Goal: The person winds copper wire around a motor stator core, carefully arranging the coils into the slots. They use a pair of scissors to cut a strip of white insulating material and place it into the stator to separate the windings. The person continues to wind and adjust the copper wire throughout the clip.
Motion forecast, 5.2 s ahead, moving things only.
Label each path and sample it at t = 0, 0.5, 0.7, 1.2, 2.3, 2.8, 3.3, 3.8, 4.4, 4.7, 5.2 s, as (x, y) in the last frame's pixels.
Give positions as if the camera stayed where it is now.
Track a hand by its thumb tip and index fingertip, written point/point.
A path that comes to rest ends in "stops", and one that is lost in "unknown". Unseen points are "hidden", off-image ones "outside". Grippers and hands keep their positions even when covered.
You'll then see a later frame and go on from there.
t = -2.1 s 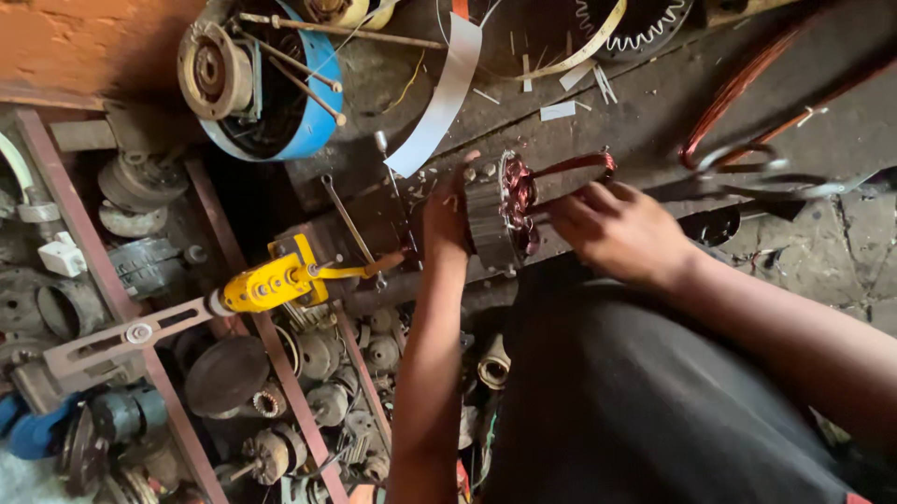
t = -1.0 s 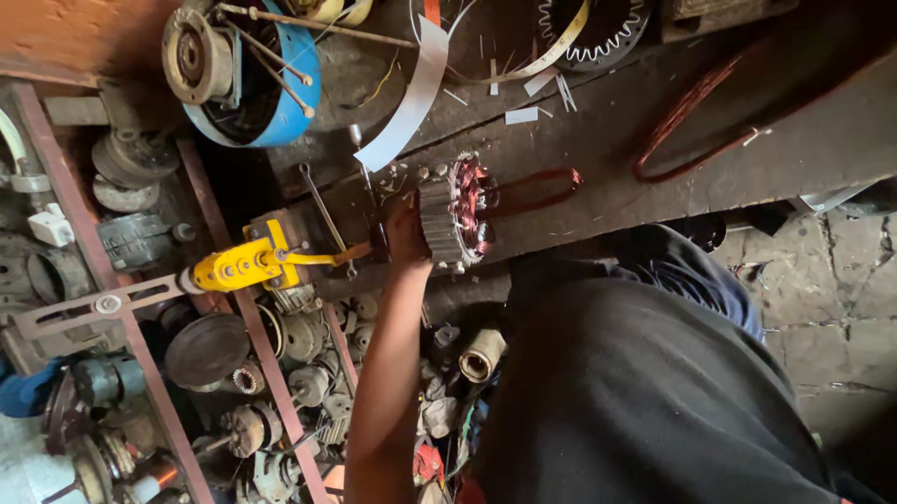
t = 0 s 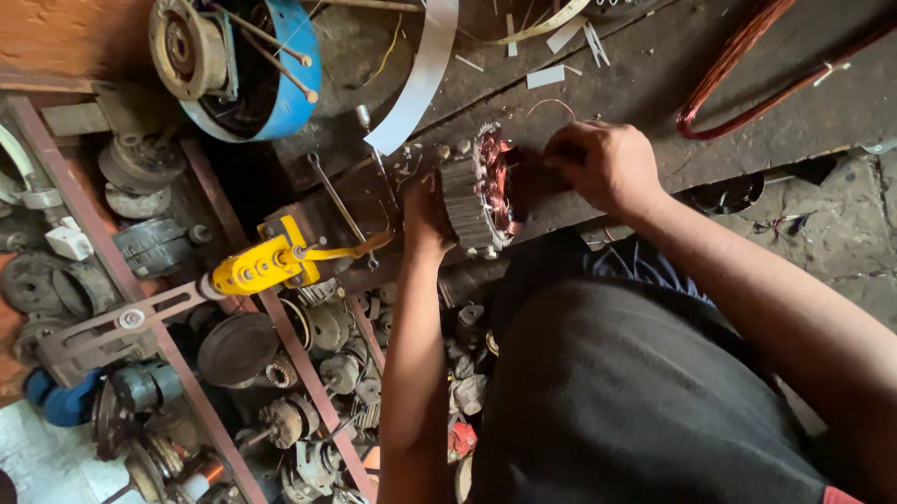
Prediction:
copper wire coil: (535, 179) (545, 185) (544, 185) (536, 197) (539, 195) (539, 199) (535, 194) (522, 199) (525, 192) (532, 188) (526, 193)
left hand: (430, 172)/(454, 168) (425, 175)/(450, 168) (422, 176)/(451, 170) (435, 172)/(462, 171) (425, 177)/(446, 165) (426, 170)/(440, 161) (431, 169)/(451, 159) (431, 182)/(438, 202) (449, 169)/(470, 167) (457, 195)/(459, 186) (440, 182)/(464, 174)
right hand: (549, 160)/(553, 149) (568, 159)/(567, 146) (574, 161)/(572, 139) (553, 177)/(548, 166) (555, 179)/(553, 158) (530, 174)/(530, 165) (564, 175)/(558, 168) (539, 188)/(524, 176) (532, 194)/(521, 179) (542, 192)/(538, 177) (523, 189)/(528, 183)

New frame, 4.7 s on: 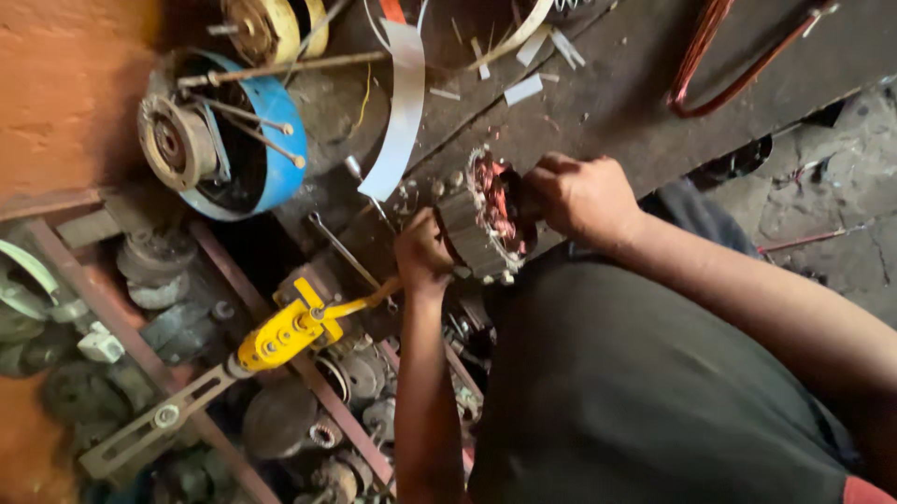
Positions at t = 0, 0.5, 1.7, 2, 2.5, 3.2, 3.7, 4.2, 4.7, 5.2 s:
ribbed metal stator with copper windings: (482, 218) (480, 229) (478, 228) (476, 226) (477, 224) (483, 230) (492, 212) (491, 214) (494, 205) (492, 213)
copper wire coil: (528, 206) (523, 213) (561, 203) (561, 203) (561, 203) (414, 275) (409, 271) (430, 268) (437, 248) (397, 295)
left hand: (456, 227)/(456, 218) (436, 218)/(459, 205) (435, 218)/(455, 208) (430, 215)/(453, 209) (439, 221)/(452, 213) (424, 229)/(417, 218) (408, 228)/(396, 221) (434, 217)/(436, 210) (377, 265)/(371, 264) (372, 272)/(364, 263)
right hand: (540, 206)/(532, 192) (520, 208)/(523, 201) (522, 127)/(526, 116) (558, 115)/(557, 95) (566, 168)/(568, 147) (547, 215)/(531, 206) (562, 198)/(542, 194) (556, 188)/(541, 193) (564, 181)/(552, 184) (557, 187)/(542, 191)

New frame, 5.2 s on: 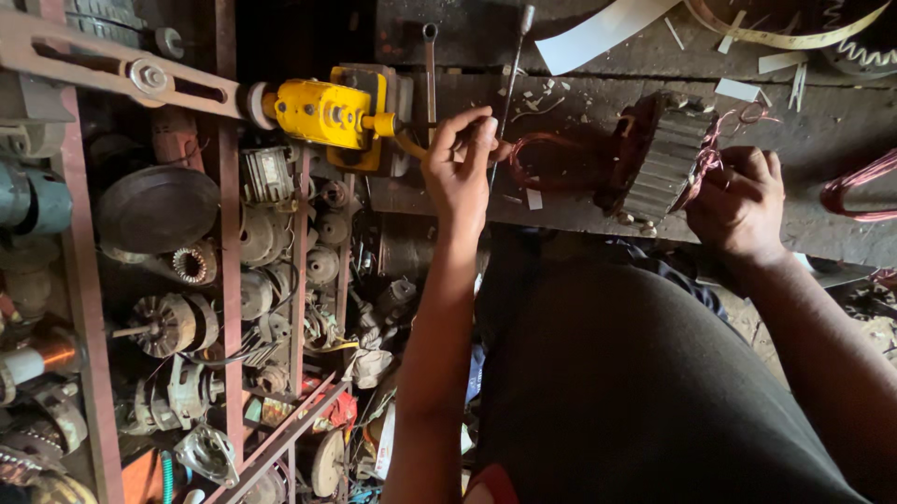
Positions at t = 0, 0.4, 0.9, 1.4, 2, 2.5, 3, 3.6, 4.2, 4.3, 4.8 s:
ribbed metal stator with copper windings: (664, 162) (664, 161) (664, 159) (665, 159) (671, 157) (671, 157) (671, 157) (647, 145) (632, 151) (616, 153) (627, 152)
copper wire coil: (558, 162) (562, 163) (567, 156) (573, 152) (574, 142) (610, 139) (836, 159) outside outside (888, 158) outside
left hand: (489, 125)/(486, 111) (482, 128)/(478, 111) (526, 135)/(502, 109) (527, 150)/(532, 143) (521, 163)/(527, 156) (531, 157)/(542, 146) (520, 126)/(544, 108) (562, 133)/(575, 109) (553, 154)/(555, 137) (540, 151)/(540, 137) (533, 159)/(531, 151)
right hand: (692, 188)/(684, 181) (693, 192)/(685, 183) (702, 184)/(706, 181) (694, 184)/(700, 175) (733, 156)/(748, 144) (759, 189)/(766, 186) (758, 212)/(751, 192) (757, 223)/(764, 198) (790, 206)/(805, 197) (796, 214)/(811, 205) (731, 218)/(743, 191)

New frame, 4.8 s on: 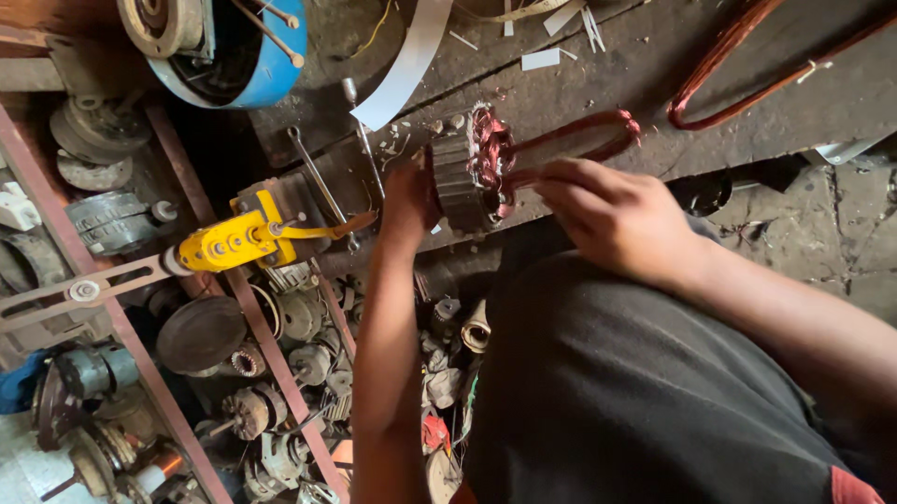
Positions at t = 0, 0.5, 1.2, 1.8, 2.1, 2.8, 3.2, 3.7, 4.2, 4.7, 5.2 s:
copper wire coil: (568, 147) (545, 159) (549, 149) (546, 142) (556, 139) (547, 155) (517, 178) stops
left hand: (444, 185)/(439, 179) (419, 172)/(418, 160) (413, 195)/(397, 167) (372, 220)/(355, 207) (382, 225)/(364, 210) (462, 156)/(464, 138) (451, 161)/(459, 153) (420, 154)/(444, 147) (430, 149)/(453, 146) (413, 167)/(430, 154) (424, 177)/(435, 165)
right hand: (558, 207)/(547, 182) (565, 142)/(568, 140) (584, 125)/(557, 114) (566, 122)/(555, 109) (561, 118)/(561, 109) (562, 143)/(554, 119) (520, 168)/(511, 145) (519, 154)/(520, 148) (509, 160)/(517, 150) (517, 168)/(507, 154) (524, 164)/(506, 150)

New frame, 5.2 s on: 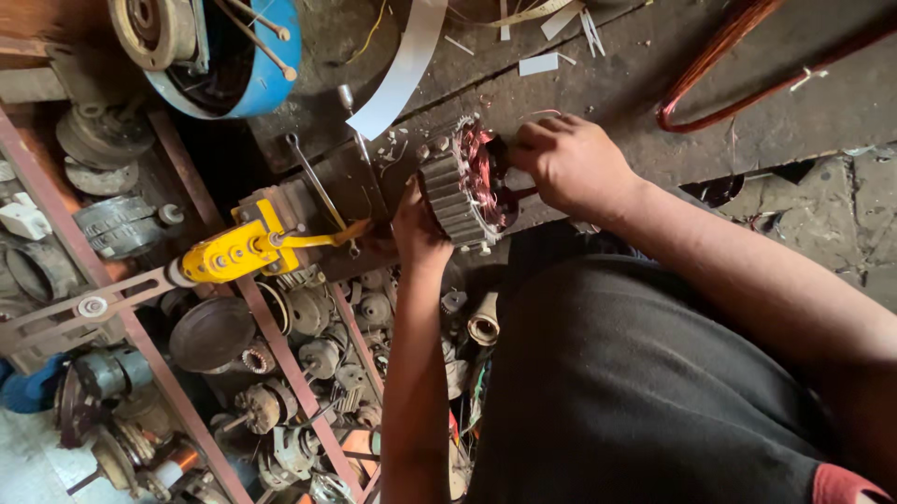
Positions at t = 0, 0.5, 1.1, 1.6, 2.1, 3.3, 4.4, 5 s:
ribbed metal stator with copper windings: (465, 186) (473, 184) (472, 170) (464, 174) (466, 164) (465, 168) (444, 177) (453, 187)
copper wire coil: (519, 182) (516, 170) (521, 163) (505, 150) (506, 161) (501, 160) hidden hidden
left hand: (427, 185)/(438, 172) (430, 183)/(452, 179) (466, 207)/(465, 191) (439, 210)/(450, 204) (476, 220)/(478, 209) (469, 225)/(473, 209) (456, 232)/(454, 212) (461, 240)/(464, 209)
right hand: (527, 173)/(509, 159) (512, 165)/(514, 155) (536, 170)/(518, 156) (533, 163)/(502, 136) (520, 158)/(503, 144) (528, 174)/(504, 156) (504, 166)/(475, 151) (499, 172)/(475, 160)

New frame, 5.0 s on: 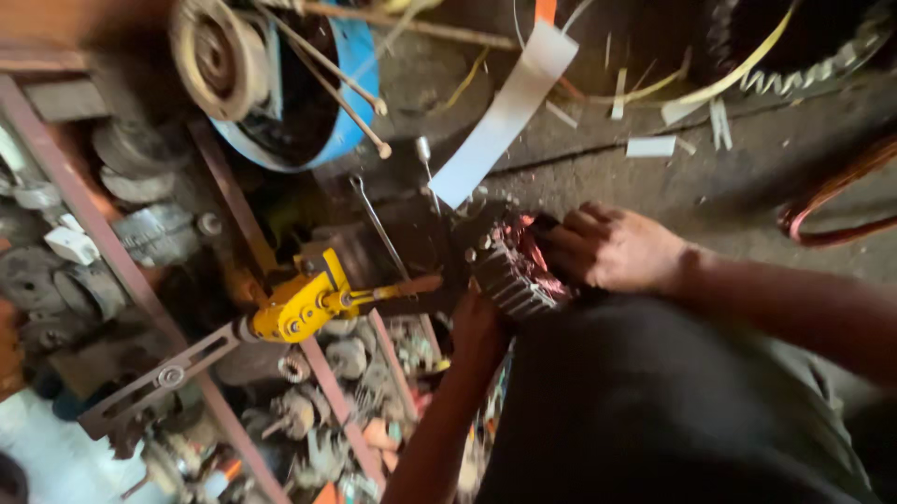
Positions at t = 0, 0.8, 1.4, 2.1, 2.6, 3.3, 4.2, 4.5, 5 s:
ribbed metal stator with copper windings: (516, 266) (527, 278) (561, 292) (566, 285) (631, 433) (631, 433) (631, 433) (631, 433) (611, 375)
copper wire coil: hidden (560, 253) (631, 284) stops
small white insulation paper piece: (650, 146) (650, 146) (650, 146) (637, 137) (641, 139) (692, 370) (685, 417) (622, 278) hidden
left hand: (508, 299)/(514, 267) (464, 210)/(487, 188) (495, 195)/(516, 180) (524, 216)/(517, 171) (458, 312)/(422, 289) (698, 388)/(698, 365) (678, 420)/(656, 415) (520, 336)/(501, 308) (540, 280)/(536, 239)
right hand: (572, 258)/(545, 242) (585, 269)/(561, 255) (648, 265)/(642, 257) (654, 138)/(658, 125) (657, 133)/(669, 108) (715, 373)/(706, 353) (702, 418)/(706, 414) (639, 279)/(637, 275) (618, 258)/(611, 248)

